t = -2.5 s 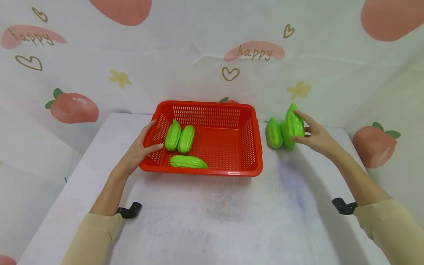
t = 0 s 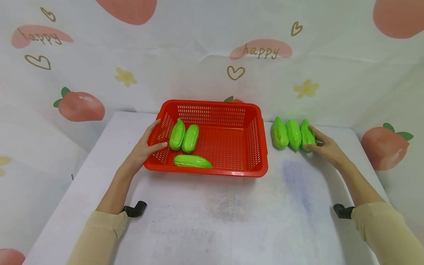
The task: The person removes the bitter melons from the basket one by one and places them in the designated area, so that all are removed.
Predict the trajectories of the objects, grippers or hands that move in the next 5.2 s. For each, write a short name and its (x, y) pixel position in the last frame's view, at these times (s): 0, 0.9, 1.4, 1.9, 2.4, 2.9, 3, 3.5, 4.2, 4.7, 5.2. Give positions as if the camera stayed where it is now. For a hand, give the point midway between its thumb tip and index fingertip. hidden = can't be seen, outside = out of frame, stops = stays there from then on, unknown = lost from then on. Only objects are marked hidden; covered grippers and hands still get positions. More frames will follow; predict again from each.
right hand: (307, 135) (313, 129) (302, 129) (291, 129) (278, 131) (261, 134) (257, 134) (238, 138) (217, 143) (203, 148) (190, 156)

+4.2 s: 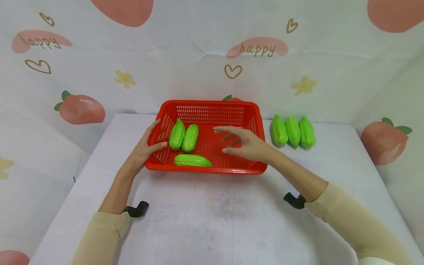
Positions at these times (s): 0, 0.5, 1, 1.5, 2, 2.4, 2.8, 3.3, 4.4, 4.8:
green bitter melon: (192, 160) (192, 160) (192, 160) (192, 160) (192, 160) (192, 160) (195, 158) (195, 155) (210, 144) (216, 142)
right hand: (216, 141) (203, 146) (190, 155) (185, 157) (183, 160) (183, 160) (185, 157) (184, 152) (202, 138) (210, 134)

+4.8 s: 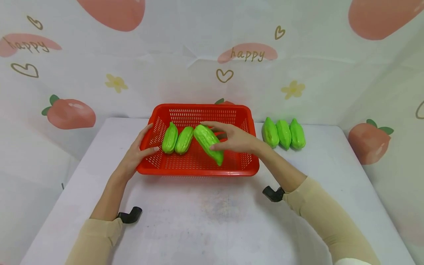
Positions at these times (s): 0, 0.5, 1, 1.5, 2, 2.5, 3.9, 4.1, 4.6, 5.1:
green bitter melon: (209, 144) (221, 141) (234, 135) (247, 135) (260, 137) (269, 141) (285, 160) (283, 163) (281, 165) (279, 163)
right hand: (202, 136) (216, 132) (230, 127) (245, 127) (260, 128) (270, 134) (286, 154) (285, 156) (283, 157) (281, 154)

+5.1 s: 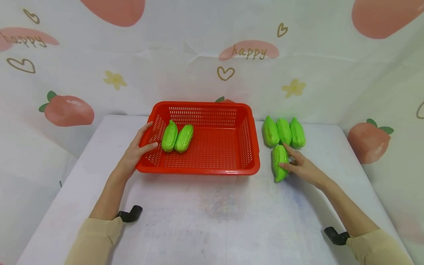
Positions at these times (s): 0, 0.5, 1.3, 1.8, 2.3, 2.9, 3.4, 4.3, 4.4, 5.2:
right hand: (281, 154) (282, 154) (290, 144) (282, 138) (271, 135) (248, 130) (232, 128) (202, 130) (198, 131) (183, 136)

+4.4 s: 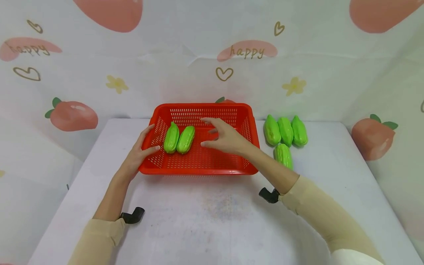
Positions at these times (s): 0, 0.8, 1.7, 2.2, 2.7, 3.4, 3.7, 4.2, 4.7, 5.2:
green bitter melon: (185, 139) (185, 139) (185, 139) (185, 139) (185, 140) (186, 140) (185, 139) (182, 135) (186, 131) (199, 127)
right hand: (199, 132) (184, 137) (181, 136) (180, 137) (179, 139) (180, 139) (179, 137) (178, 132) (181, 129) (194, 124)

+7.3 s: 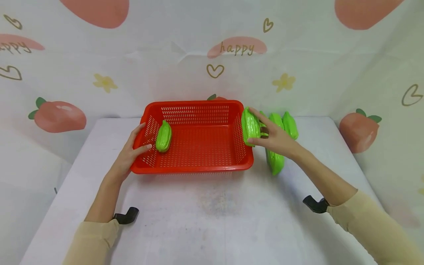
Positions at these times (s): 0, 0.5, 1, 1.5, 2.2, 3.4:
green bitter melon: (250, 127) (265, 130) (275, 137) (286, 143) (290, 151) (289, 156)
right hand: (246, 124) (261, 127) (273, 134) (284, 140) (291, 151) (291, 154)

